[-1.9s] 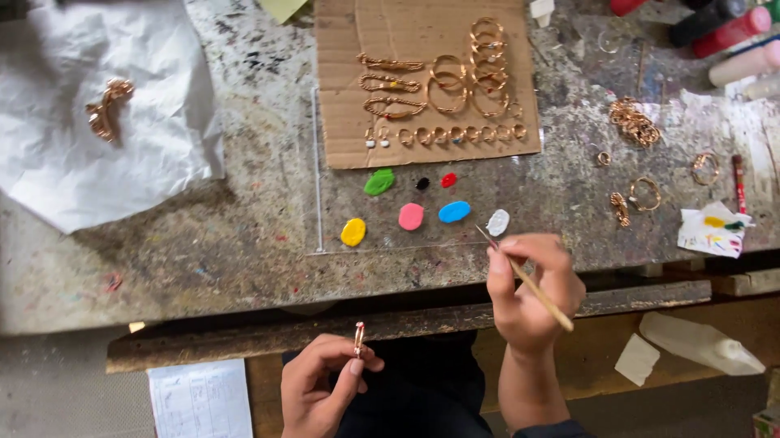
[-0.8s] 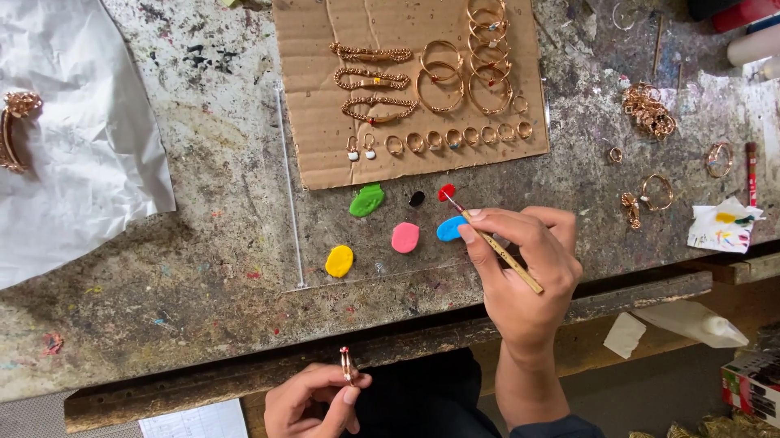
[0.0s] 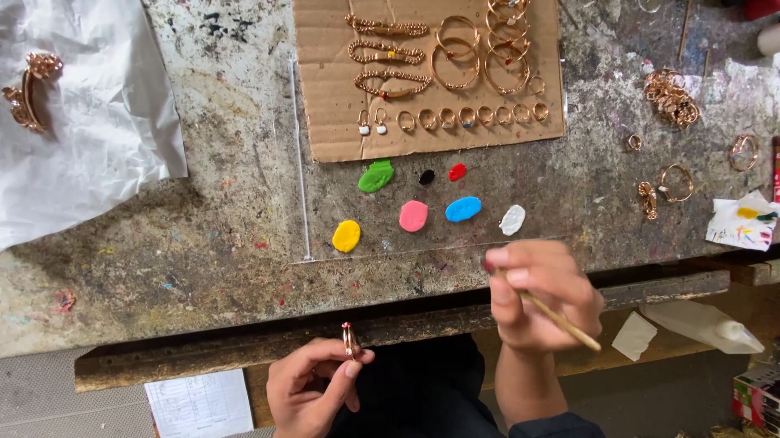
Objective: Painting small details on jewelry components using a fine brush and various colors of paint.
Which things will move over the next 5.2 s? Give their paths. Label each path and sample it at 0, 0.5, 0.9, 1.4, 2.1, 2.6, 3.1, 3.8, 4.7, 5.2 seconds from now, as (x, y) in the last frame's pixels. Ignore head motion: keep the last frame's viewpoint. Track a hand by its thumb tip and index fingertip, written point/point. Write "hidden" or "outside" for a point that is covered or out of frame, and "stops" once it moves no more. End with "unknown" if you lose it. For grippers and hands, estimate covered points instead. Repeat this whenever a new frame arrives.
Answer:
fine paintbrush with wooden handle: (537, 304) (429, 375) (418, 371) (417, 365) (433, 361) (436, 361) (428, 356) (415, 359) stops
right hand: (499, 280)/(518, 280) (384, 373)/(395, 371) (374, 365)/(385, 362) (375, 359)/(382, 360) (396, 357)/(398, 348) (398, 357)/(402, 348) (384, 355)/(391, 351) (373, 355)/(384, 352) stops

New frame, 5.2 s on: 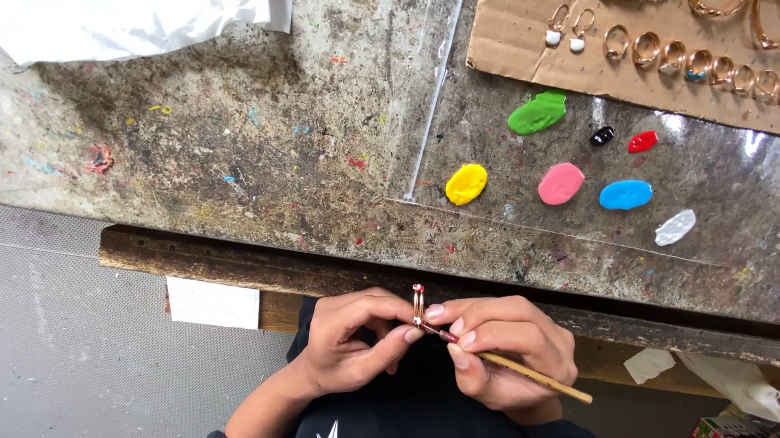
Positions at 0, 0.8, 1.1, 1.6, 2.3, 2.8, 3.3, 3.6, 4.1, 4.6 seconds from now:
fine paintbrush with wooden handle: (506, 363) (505, 362) (506, 362) (505, 362) (505, 362) (505, 361) (505, 361) (506, 361) (511, 379) (466, 387)
small gold bangle with red details: (418, 304) (418, 304) (418, 304) (417, 305) (419, 305) (419, 305) (419, 306) (419, 306) (404, 309) (394, 324)
left hand: (415, 330)/(418, 318) (416, 328)/(416, 318) (416, 328)/(416, 318) (416, 329)/(416, 319) (416, 329)/(415, 317) (415, 329)/(417, 318) (414, 329)/(416, 318) (414, 330)/(417, 317) (414, 331)/(411, 326) (407, 344)/(407, 340)
right hand: (455, 340)/(465, 340) (456, 342)/(465, 340) (457, 341)/(466, 339) (457, 343)/(465, 341) (458, 340)/(467, 340) (457, 342)/(467, 340) (456, 339)/(468, 339) (460, 340)/(469, 338) (475, 365)/(465, 347) (422, 350)/(434, 358)

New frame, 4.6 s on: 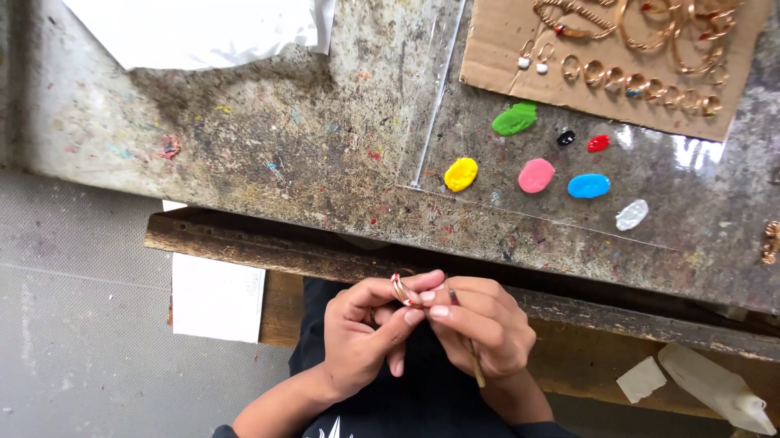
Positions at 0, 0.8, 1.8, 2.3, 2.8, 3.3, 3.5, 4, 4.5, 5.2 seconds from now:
fine paintbrush with wooden handle: (467, 337) (500, 334) (671, 202) (685, 216) (513, 316) (496, 315) stops
small gold bangle with red details: (405, 291) (435, 308) (420, 281) (420, 277) (420, 272) stops
left hand: (415, 310)/(415, 307) (424, 322)/(433, 322) (410, 292)/(419, 292) (412, 289)/(420, 284) stops
right hand: (429, 310)/(440, 312) (462, 314)/(472, 315) (638, 172)/(656, 169) (652, 181)/(669, 184) (461, 296)/(472, 296) (447, 293)/(454, 296) stops

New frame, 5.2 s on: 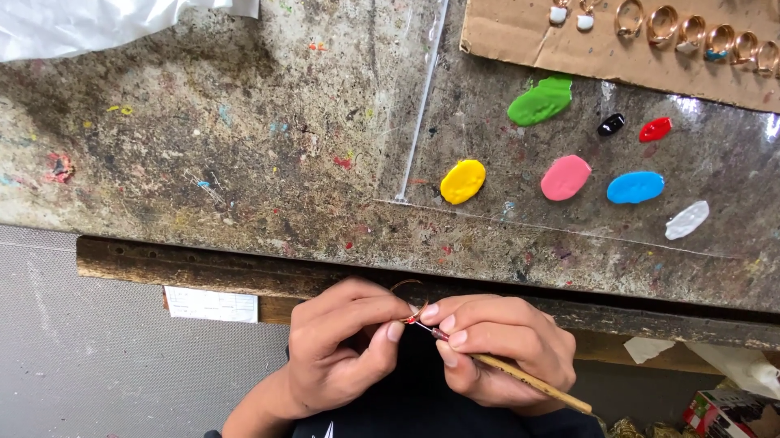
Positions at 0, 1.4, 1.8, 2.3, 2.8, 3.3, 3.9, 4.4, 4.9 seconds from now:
fine paintbrush with wooden handle: (502, 366) (503, 366) (502, 367) (487, 378) (483, 377) stops
right hand: (445, 338)/(455, 342) (446, 346)/(455, 341) (446, 344)/(458, 342) (432, 348)/(450, 341) stops

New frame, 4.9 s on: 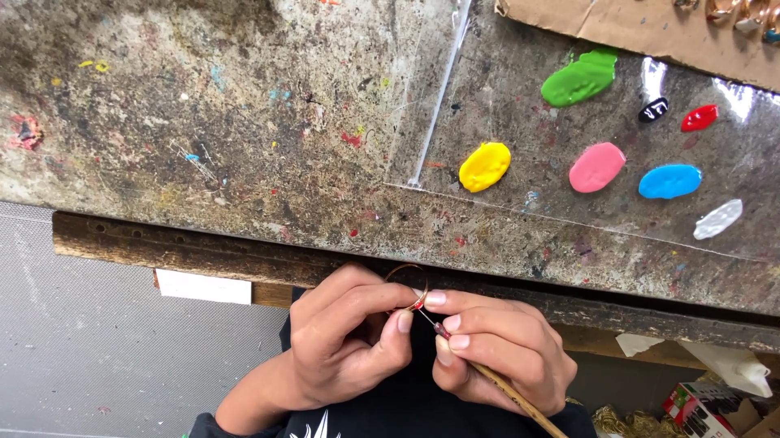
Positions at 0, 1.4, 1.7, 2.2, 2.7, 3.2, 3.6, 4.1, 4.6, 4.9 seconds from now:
fine paintbrush with wooden handle: (495, 380) (769, 257) (767, 256) outside (524, 382) (516, 375) stops
right hand: (442, 342)/(463, 340) (724, 195)/(766, 221) (725, 193)/(760, 221) outside (460, 337)/(470, 346) (445, 330)/(460, 340) stops

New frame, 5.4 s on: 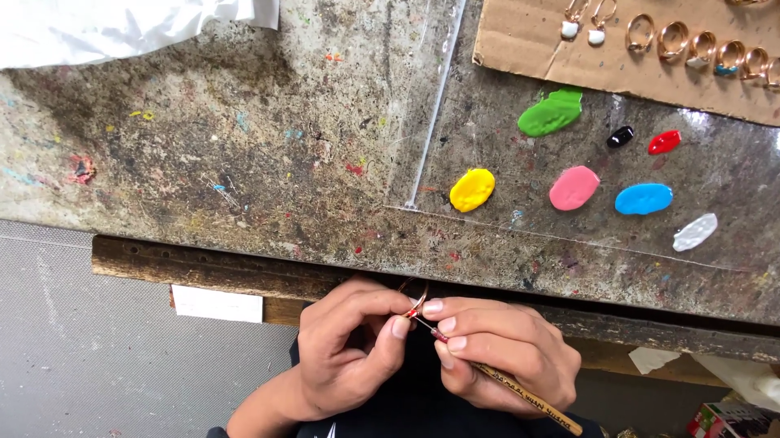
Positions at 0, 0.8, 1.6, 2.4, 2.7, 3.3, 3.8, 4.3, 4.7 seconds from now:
right hand: (436, 342)/(454, 343) (436, 341)/(453, 343) (440, 341)/(457, 341) (438, 344)/(456, 341) (437, 345)/(454, 342) (462, 356)/(483, 349) (449, 352)/(464, 351) (438, 349)/(452, 344) (435, 347)/(450, 342)

